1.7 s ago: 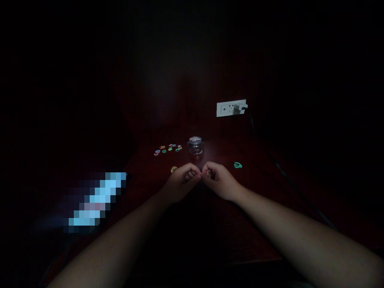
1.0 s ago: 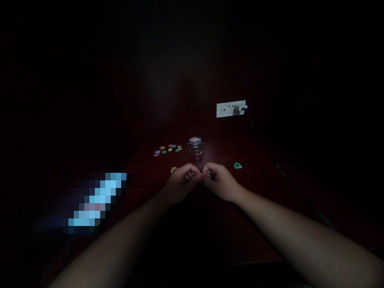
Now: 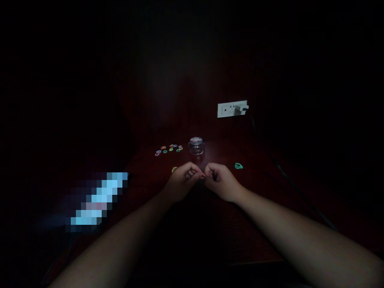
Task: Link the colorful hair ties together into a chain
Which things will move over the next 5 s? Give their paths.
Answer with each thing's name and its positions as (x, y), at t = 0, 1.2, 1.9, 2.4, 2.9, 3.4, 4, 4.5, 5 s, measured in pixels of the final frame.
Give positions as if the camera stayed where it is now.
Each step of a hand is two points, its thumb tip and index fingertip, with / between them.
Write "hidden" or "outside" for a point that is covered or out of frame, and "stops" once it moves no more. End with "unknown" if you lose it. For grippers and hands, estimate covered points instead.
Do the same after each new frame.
orange hair tie: (203, 176) (201, 171) (202, 173) (201, 175) (225, 158) (223, 169) stops
left hand: (201, 174)/(201, 175) (201, 173)/(199, 173) (202, 174)/(201, 179) (201, 175)/(200, 175) (189, 166)/(188, 166) (166, 157)/(168, 156) (163, 161)/(164, 160) (165, 156)/(160, 153) (159, 158)/(159, 157)
right hand: (206, 181)/(209, 180) (200, 177)/(203, 178) (203, 178)/(209, 181) (203, 176)/(203, 177) (226, 159)/(226, 161) (225, 166)/(224, 167) (205, 196)/(200, 200) (205, 194)/(200, 198) (205, 191)/(201, 194)

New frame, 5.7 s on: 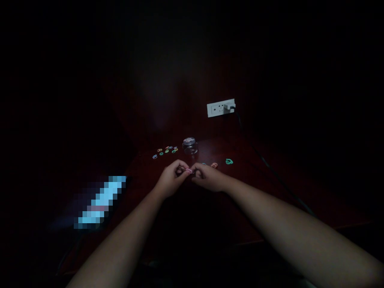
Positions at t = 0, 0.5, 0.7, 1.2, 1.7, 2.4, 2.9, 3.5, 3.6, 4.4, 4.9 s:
right hand: (193, 181)/(191, 176) (192, 175)/(192, 175) stops

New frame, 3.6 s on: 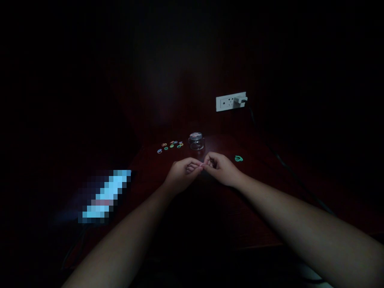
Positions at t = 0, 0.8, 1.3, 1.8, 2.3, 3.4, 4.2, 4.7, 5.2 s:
pink hair tie: (202, 166) (201, 165) (200, 165) (202, 164) (202, 165) (201, 164) (201, 166) (202, 166) (207, 157)
left hand: (204, 170)/(204, 166) (200, 166)/(198, 166) (200, 166)/(198, 166) (202, 169)/(201, 168) (203, 171)/(201, 170) (202, 168)/(200, 167) (201, 167)/(200, 168) (199, 166)/(199, 166) (183, 164)/(190, 163)
right hand: (203, 167)/(205, 167) (204, 168)/(207, 169) (202, 169)/(205, 170) (204, 167)/(205, 169) (202, 168)/(204, 168) (203, 166)/(204, 167) (203, 168)/(204, 169) (206, 168)/(204, 168) (210, 159)/(209, 160)

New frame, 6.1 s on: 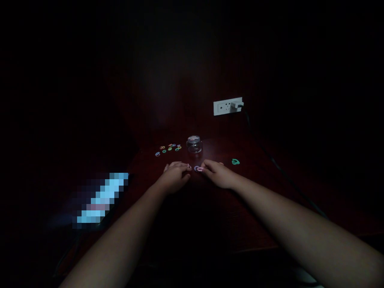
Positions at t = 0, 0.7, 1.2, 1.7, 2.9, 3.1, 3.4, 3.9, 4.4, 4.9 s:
left hand: (189, 176)/(192, 170) (190, 175)/(191, 169) (194, 171)/(195, 165) (198, 176)/(198, 176) (197, 174)/(197, 175) (197, 174)/(196, 175) (197, 174)/(197, 173) stops
right hand: (202, 169)/(202, 172) (202, 170)/(201, 172) (198, 173)/(200, 175) (198, 179)/(201, 178) (199, 176)/(200, 178) (199, 176)/(200, 178) (198, 174)/(200, 178) (199, 173)/(203, 178) (198, 175)/(202, 177) (201, 170)/(201, 173)

